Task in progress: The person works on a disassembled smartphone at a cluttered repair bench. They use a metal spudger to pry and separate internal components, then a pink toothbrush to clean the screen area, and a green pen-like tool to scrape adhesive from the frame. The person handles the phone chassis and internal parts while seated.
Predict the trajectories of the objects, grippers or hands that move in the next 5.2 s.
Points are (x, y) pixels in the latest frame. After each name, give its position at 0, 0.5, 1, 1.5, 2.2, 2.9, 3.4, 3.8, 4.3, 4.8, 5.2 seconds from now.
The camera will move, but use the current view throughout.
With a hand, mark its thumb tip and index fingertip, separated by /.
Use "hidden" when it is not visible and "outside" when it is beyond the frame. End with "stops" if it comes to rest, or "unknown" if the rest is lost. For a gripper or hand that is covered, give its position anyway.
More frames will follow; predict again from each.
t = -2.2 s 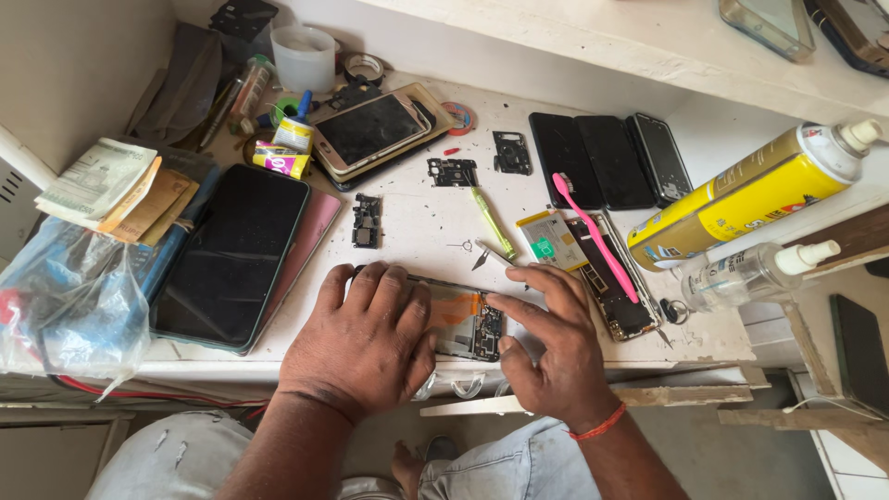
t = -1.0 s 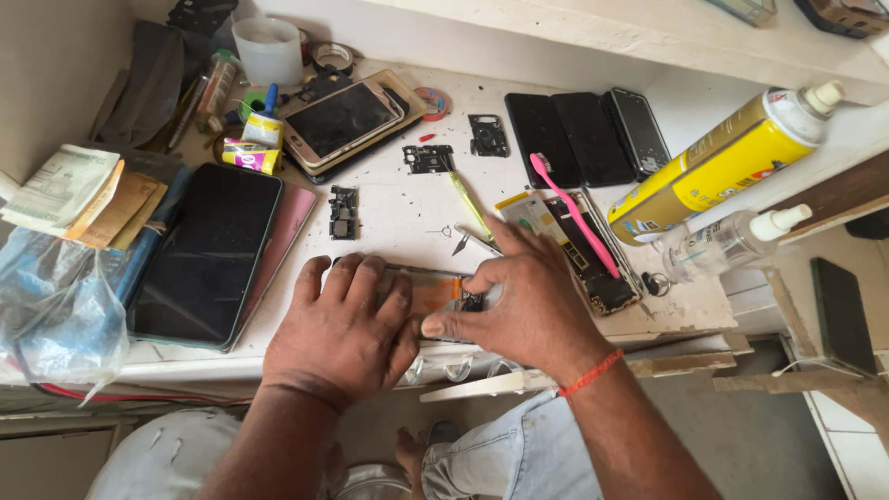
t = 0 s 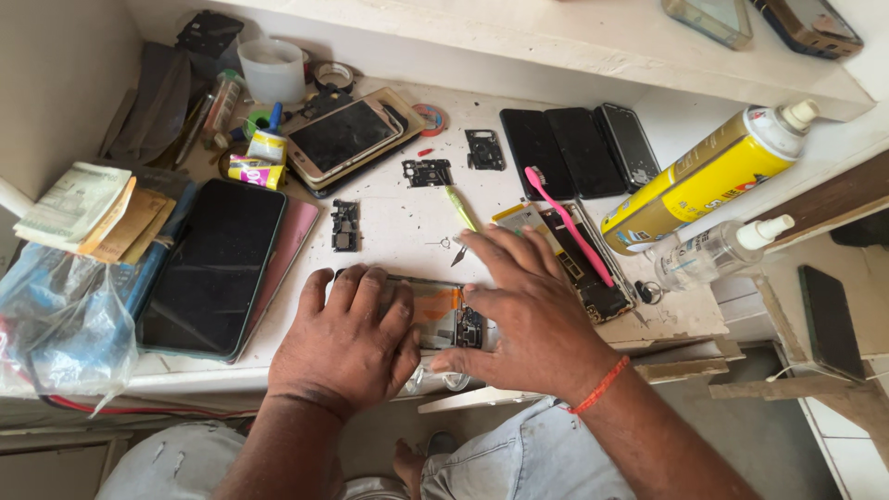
left hand: (412, 336)/(402, 287) (414, 343)/(400, 290) (429, 358)/(400, 286) (431, 358)/(403, 289) (430, 361)/(401, 290) (432, 358)/(403, 287) (431, 360)/(400, 289) (431, 360)/(400, 289) (430, 360)/(399, 288) (420, 348)/(399, 283) (409, 352)/(415, 296)
right hand: (438, 371)/(477, 305) (466, 367)/(478, 294) (455, 376)/(472, 303) (449, 364)/(481, 315) (473, 365)/(503, 314) (471, 381)/(498, 321) (463, 397)/(492, 340) (465, 416)/(489, 362) (453, 353)/(474, 296) (457, 374)/(474, 296) (504, 281)/(512, 286)

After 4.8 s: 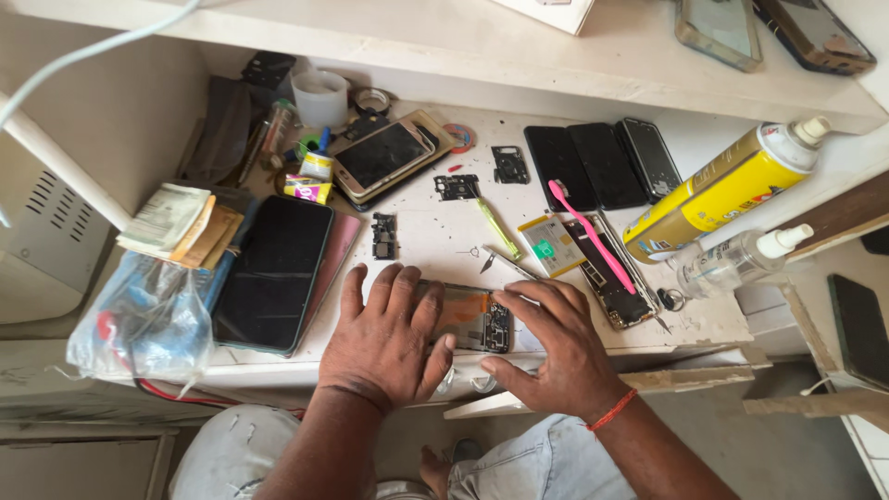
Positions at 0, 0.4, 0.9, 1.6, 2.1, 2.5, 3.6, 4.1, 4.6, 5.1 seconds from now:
left hand: (451, 340)/(432, 283) (442, 343)/(447, 294) (416, 376)/(407, 344) (387, 328)/(386, 314) (384, 329)/(389, 328) (376, 332)/(391, 307) (426, 266)/(420, 255) (414, 272)/(410, 258) (410, 257)/(413, 248) (358, 317)/(356, 301)
right hand: (484, 362)/(498, 293) (525, 281)/(532, 286) (488, 334)/(506, 275) (482, 334)/(501, 277) (482, 333)/(501, 280) (481, 334)/(500, 282) (479, 335)/(500, 283) (481, 336)/(500, 281) (480, 334)/(501, 281) (489, 324)/(502, 279)

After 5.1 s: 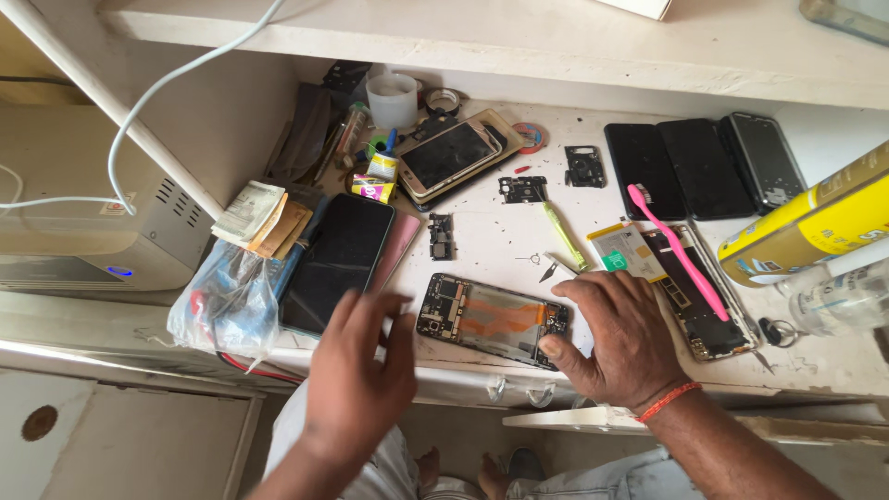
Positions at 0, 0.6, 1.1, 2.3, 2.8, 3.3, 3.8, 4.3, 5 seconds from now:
metal tweezers: (561, 265) (561, 265) (561, 265) (561, 265) (561, 265) (561, 265) (568, 289) (670, 237) (461, 314)
left hand: (404, 319)/(403, 303) (403, 372)/(411, 328) (410, 398)/(415, 350) (410, 406)/(416, 356) (409, 404)/(417, 355) (408, 404)/(418, 356) (416, 401)/(418, 358) stops
right hand: (540, 338)/(560, 291) (531, 323)/(532, 307) (437, 347)/(433, 335) (446, 330)/(434, 327) (507, 255)/(500, 255) (540, 241)/(528, 235) (607, 304)/(614, 299) (670, 275)/(698, 253) (463, 311)/(475, 309)

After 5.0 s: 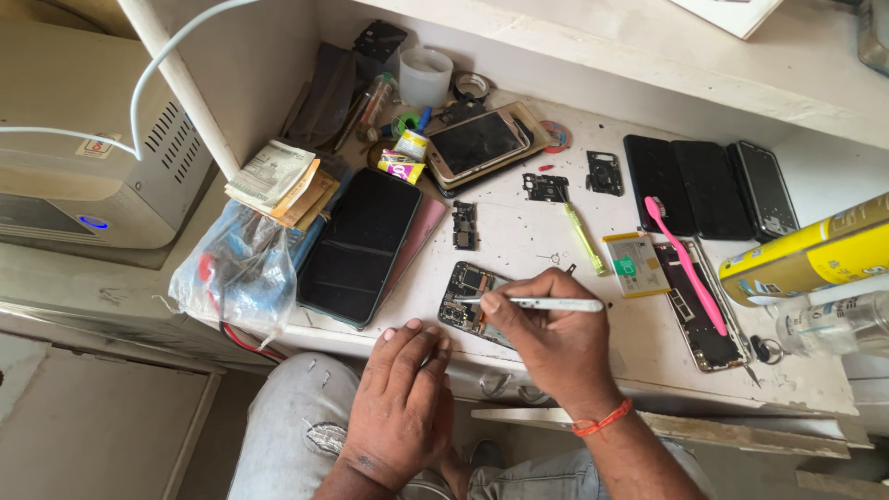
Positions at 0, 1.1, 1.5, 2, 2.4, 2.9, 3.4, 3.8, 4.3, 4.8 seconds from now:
metal tweezers: (535, 303) (527, 319) (635, 277) (627, 265) (623, 259) (650, 259) (685, 278) (637, 300) (648, 316) (648, 316)
left hand: (437, 385)/(447, 341) (438, 383)/(445, 339) (439, 382)/(445, 341) (439, 380)/(443, 339) (439, 381)/(443, 340) (439, 381)/(445, 341) (435, 386)/(446, 337) (444, 372)/(449, 340) (452, 377)/(450, 322) (458, 374)/(452, 325)
right hand: (495, 300)/(505, 300) (492, 315)/(506, 316) (586, 265)/(600, 270) (588, 259)/(601, 265) (583, 259)/(597, 259) (604, 250)/(615, 247) (677, 292)/(677, 302) (635, 312)/(645, 298) (544, 351)/(533, 322) (504, 340)/(492, 304)

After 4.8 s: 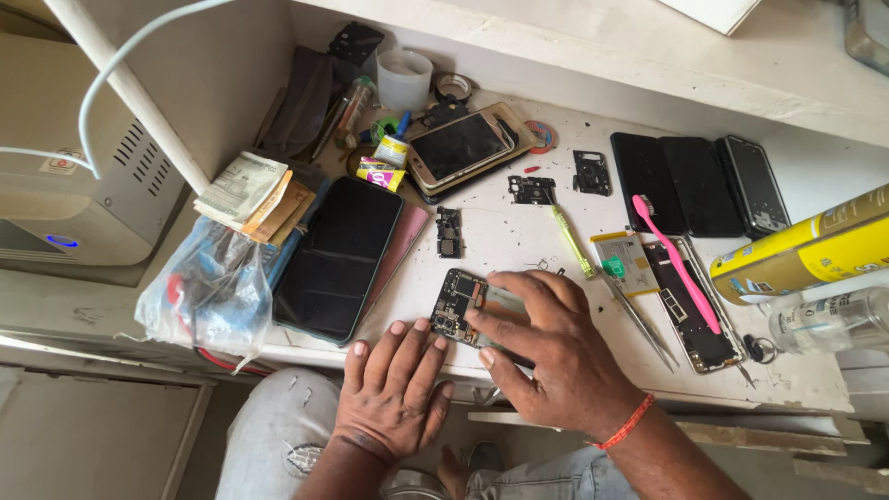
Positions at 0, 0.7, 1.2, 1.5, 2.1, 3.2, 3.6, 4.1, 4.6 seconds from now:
pink toothbrush: (679, 264) (682, 247) (501, 370) (494, 375) (475, 362) (493, 321) (499, 380) (484, 372) (671, 311)
right hand: (491, 352)/(478, 315) (700, 298)/(699, 292) (565, 429)/(538, 374) (565, 440)/(538, 387) (539, 415)/(519, 370) (537, 382)/(526, 339) (549, 431)/(534, 390) (528, 419)/(512, 376) (677, 365)/(686, 329)

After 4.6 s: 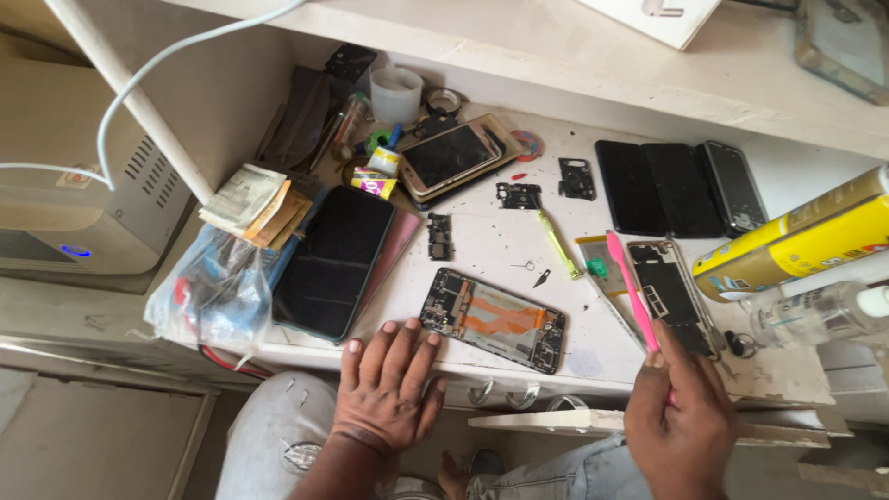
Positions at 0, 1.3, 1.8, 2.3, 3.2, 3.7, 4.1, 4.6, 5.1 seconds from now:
pink toothbrush: (636, 300) (640, 282) stops
small black speaker module: (439, 236) (450, 235) (585, 236) (556, 341) stops
left hand: (441, 382)/(431, 333) (450, 324)/(433, 307) stops
right hand: (654, 355)/(660, 320) (453, 233)/(464, 213) (597, 236)/(604, 207) (572, 326)/(572, 308) (568, 389)/(569, 313) (560, 382)/(568, 319) (555, 382)/(565, 322) (557, 368)/(562, 322) (548, 371)/(556, 334)

